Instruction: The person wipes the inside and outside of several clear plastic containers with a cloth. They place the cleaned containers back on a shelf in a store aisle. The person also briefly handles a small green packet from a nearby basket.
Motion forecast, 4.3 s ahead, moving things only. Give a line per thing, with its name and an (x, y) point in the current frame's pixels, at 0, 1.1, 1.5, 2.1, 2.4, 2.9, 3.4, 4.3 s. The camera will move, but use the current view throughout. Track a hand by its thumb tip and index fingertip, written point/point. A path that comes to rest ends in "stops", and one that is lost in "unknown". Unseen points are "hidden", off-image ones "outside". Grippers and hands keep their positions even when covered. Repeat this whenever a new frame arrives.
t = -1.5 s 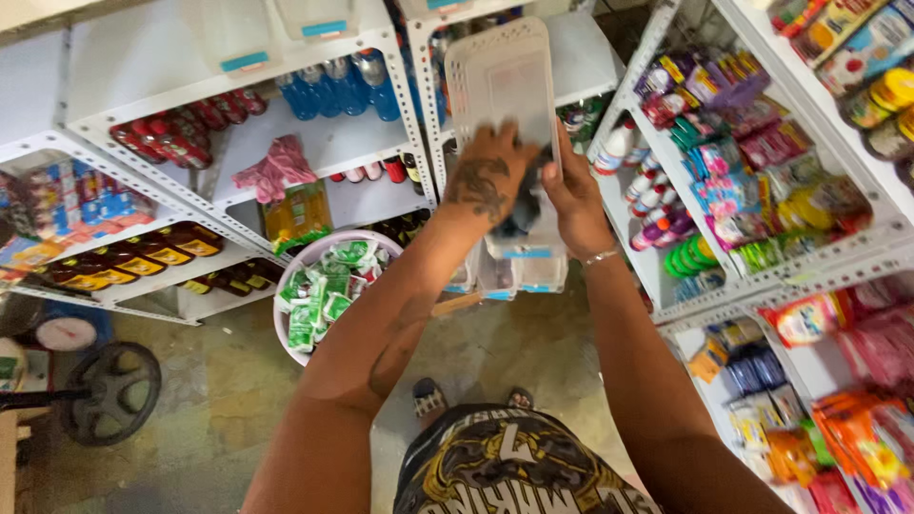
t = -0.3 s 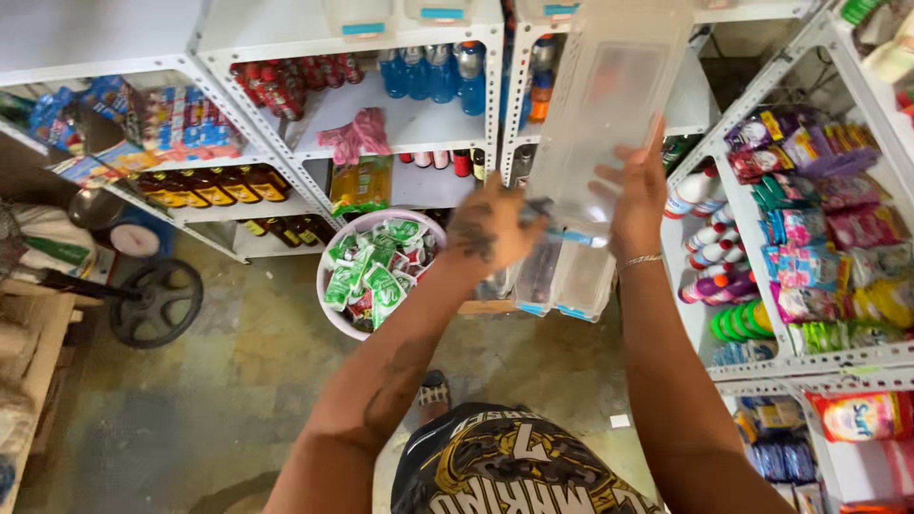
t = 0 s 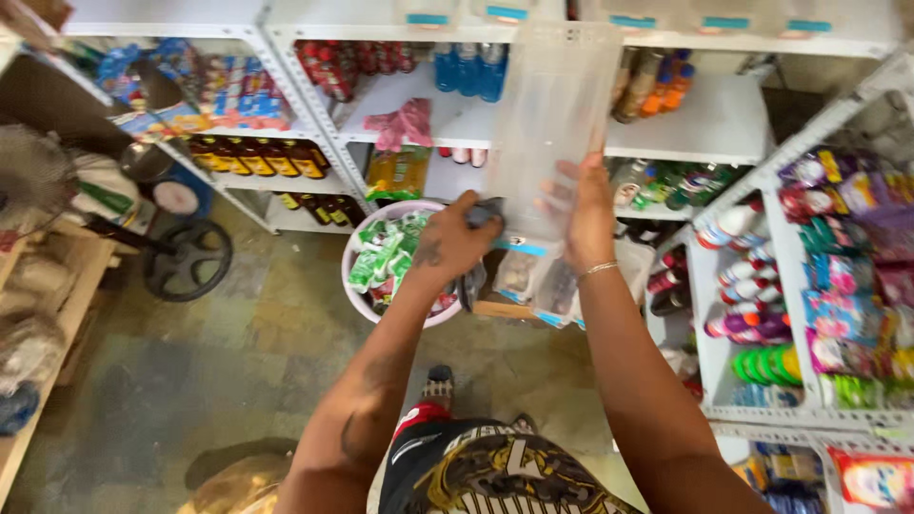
gray cloth: (483, 228) (323, 97) (333, 121) (464, 210) (511, 266) (528, 309) (558, 300) (614, 154)
clear plastic container with blue label: (550, 136) outside (408, 20) stops
clear plastic container with blue label: (517, 274) (517, 274) (517, 274) (517, 274) (517, 274) (517, 274) (588, 223) (648, 260)
left hand: (497, 220)/(479, 206) (304, 23)/(290, 26) (346, 63)/(340, 49) (476, 180)/(480, 169) (522, 263)/(518, 257) (543, 293)/(543, 280) (559, 303)/(562, 283) (628, 130)/(634, 106)
right hand: (592, 158)/(579, 146) (379, 59)/(408, 48) (364, 77)/(387, 50) (492, 203)/(467, 196) (519, 260)/(510, 278) (562, 302)/(563, 302) (592, 288)/(599, 287) (680, 251)/(635, 242)

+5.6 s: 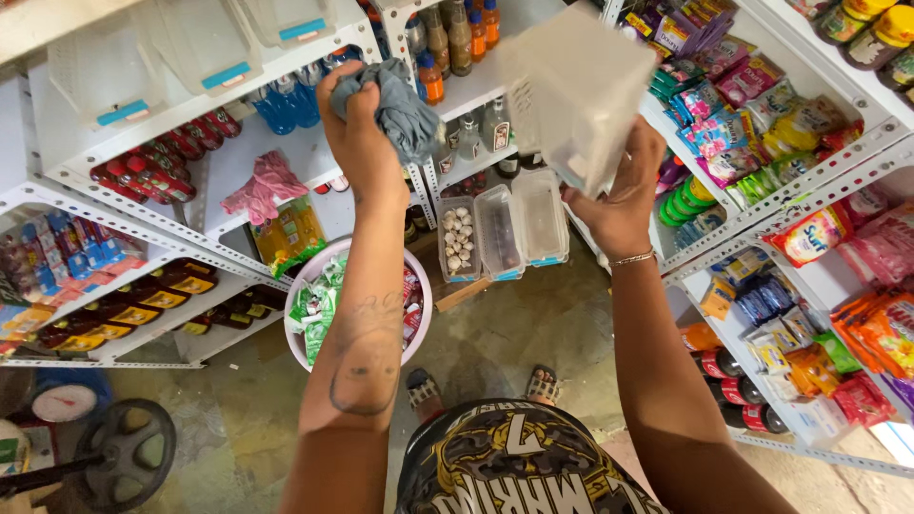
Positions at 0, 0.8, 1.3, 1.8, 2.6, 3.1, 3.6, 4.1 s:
gray cloth: (397, 109) (482, 137) (556, 122) (559, 157) (553, 159) (523, 209) (525, 206) (529, 191)
clear plastic container with blue label: (574, 97) (652, 140) (566, 144) (545, 157) (538, 123) (514, 158) (507, 153) (502, 127)
left hand: (379, 92)/(368, 66) (457, 109)/(458, 89) (577, 189)/(590, 158) (562, 178)/(559, 145) (537, 121)/(540, 95) (536, 128)/(535, 111) (529, 119)/(528, 91) (542, 226)/(553, 204)
right hand: (568, 191)/(604, 118) (635, 194)/(673, 141) (605, 173)/(598, 141) (587, 167)/(574, 128) (582, 154)/(567, 104) (555, 181)/(538, 139) (550, 178)/(530, 133) (555, 157)/(546, 106)

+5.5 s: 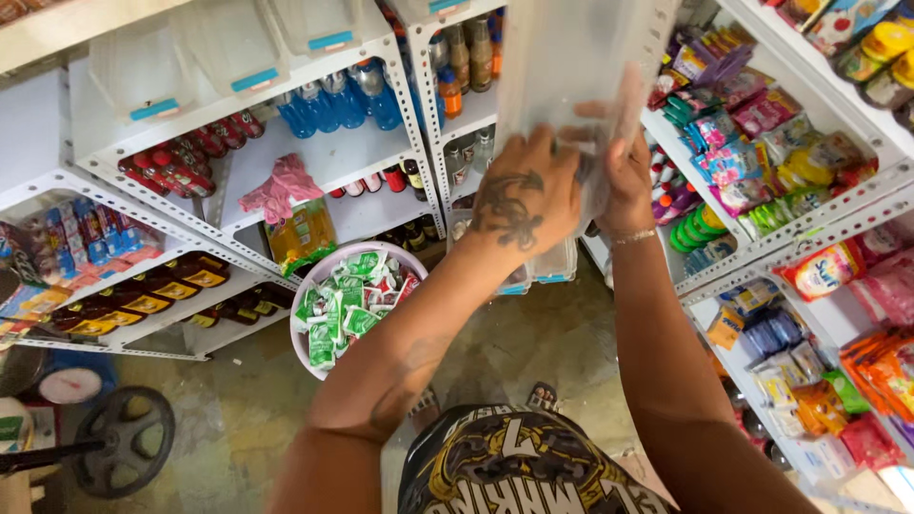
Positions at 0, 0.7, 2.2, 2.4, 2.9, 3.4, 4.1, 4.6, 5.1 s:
gray cloth: (578, 168) (570, 183) (542, 176) (543, 197) (505, 131) (459, 142) (405, 79) (442, 161) (426, 119)
clear plastic container with blue label: (574, 100) (567, 114) (559, 99) (550, 106) (497, 129) (464, 174) (466, 191) (447, 198) (417, 147)
left hand: (569, 189)/(567, 163) (555, 204)/(557, 185) (531, 208)/(542, 173) (515, 218)/(520, 194) (501, 183)/(501, 148) (440, 143)/(431, 128) (358, 61)/(369, 64) (444, 196)/(428, 146) (433, 151)/(421, 97)
right hand: (614, 146)/(608, 89) (609, 157)/(597, 110) (588, 138)/(599, 81) (571, 146)/(585, 90) (535, 147)/(546, 100) (490, 170)/(505, 130) (496, 164)/(506, 142) (457, 181)/(466, 147) (459, 135)/(445, 132)

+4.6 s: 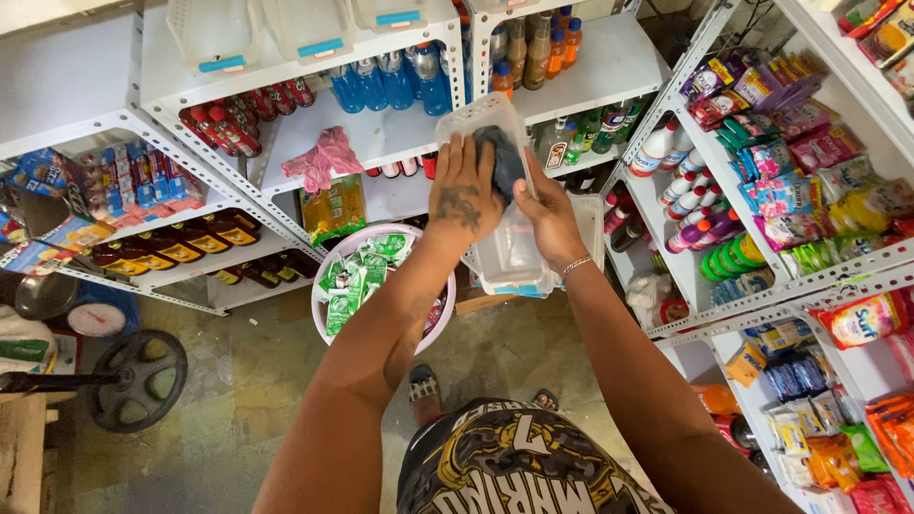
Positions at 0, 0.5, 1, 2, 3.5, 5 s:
gray cloth: (500, 160) (492, 116) (533, 206) (506, 159) (251, 243) (164, 133)
clear plastic container with blue label: (500, 197) (476, 142) (513, 122) (491, 84) (225, 128) (160, 29)
left hand: (496, 194)/(489, 143) (494, 148)/(491, 94) (514, 219)/(525, 202) (507, 186)/(515, 156) (218, 193)/(197, 194) (120, 57)/(124, 74)
right hand: (515, 181)/(525, 148) (522, 136)/(505, 132) (557, 128)/(537, 124) (530, 112)/(536, 76) (263, 78)/(268, 89) (213, 87)/(233, 94)

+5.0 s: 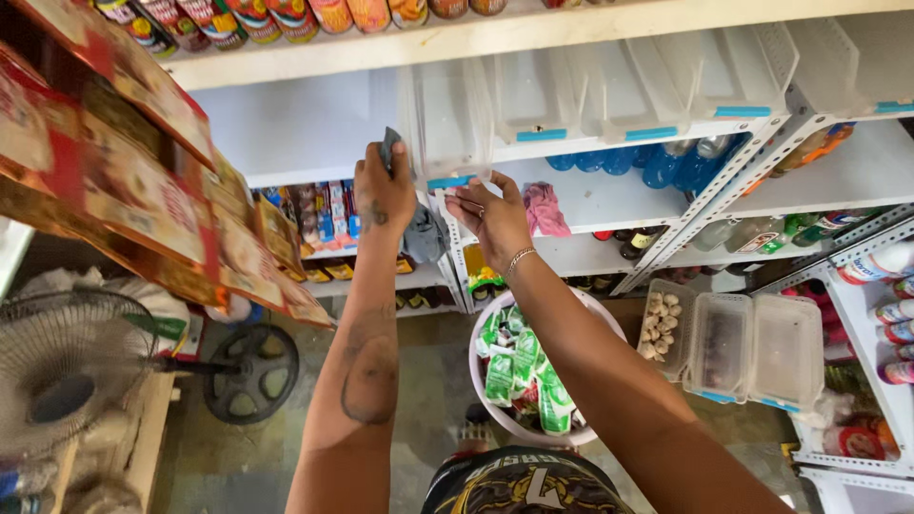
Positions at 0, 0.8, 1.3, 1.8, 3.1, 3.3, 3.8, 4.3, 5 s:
gray cloth: (414, 214) (460, 182) (403, 210) (439, 200) (756, 335) (764, 352) (768, 392) (708, 420) (731, 422)
clear plastic container with blue label: (448, 121) (451, 101) (454, 111) (462, 107) (411, 70) stops
clear plastic container with blue label: (785, 350) (785, 350) (785, 350) (785, 350) (785, 350) (785, 350) (785, 350) (812, 348) (773, 345)
left hand: (401, 143)/(390, 151) (469, 138)/(467, 113) (386, 139)/(384, 136) (427, 164)/(424, 140) (766, 357)/(774, 314) (772, 342)/(775, 320) (791, 371)/(776, 360) (730, 395)/(719, 385) (741, 401)/(717, 377)
right hand: (474, 176)/(479, 177) (473, 178)/(491, 171) (475, 149)/(486, 154) (485, 138)/(496, 146) (814, 352)/(765, 321) (803, 360)/(775, 343) (802, 385)/(799, 375) (824, 392)/(825, 393) (789, 376)/(797, 372)

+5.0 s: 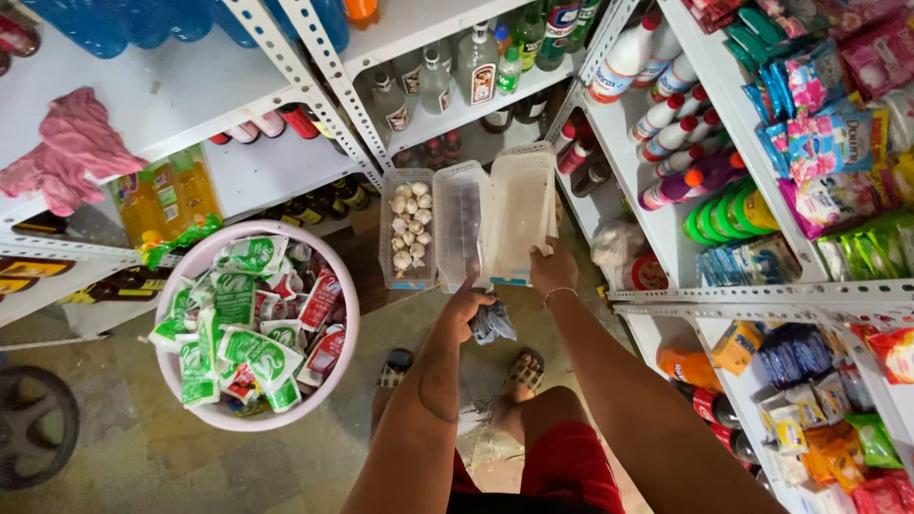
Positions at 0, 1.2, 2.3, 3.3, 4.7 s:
gray cloth: (490, 318) (396, 297) (347, 251) (385, 242) (676, 502)
clear plastic container with blue label: (520, 214) (407, 176) (536, 161) (558, 125) outside
clear plastic container with blue label: (543, 207) (533, 204) (563, 439) (563, 439) hidden
left hand: (492, 294)/(475, 271) (400, 266)/(403, 256) (322, 167)/(316, 147) (365, 149)/(350, 101) (743, 458)/(738, 399)
right hand: (532, 247)/(546, 237) (495, 253)/(525, 241) (632, 159)/(554, 165) (584, 360)/(644, 181) outside

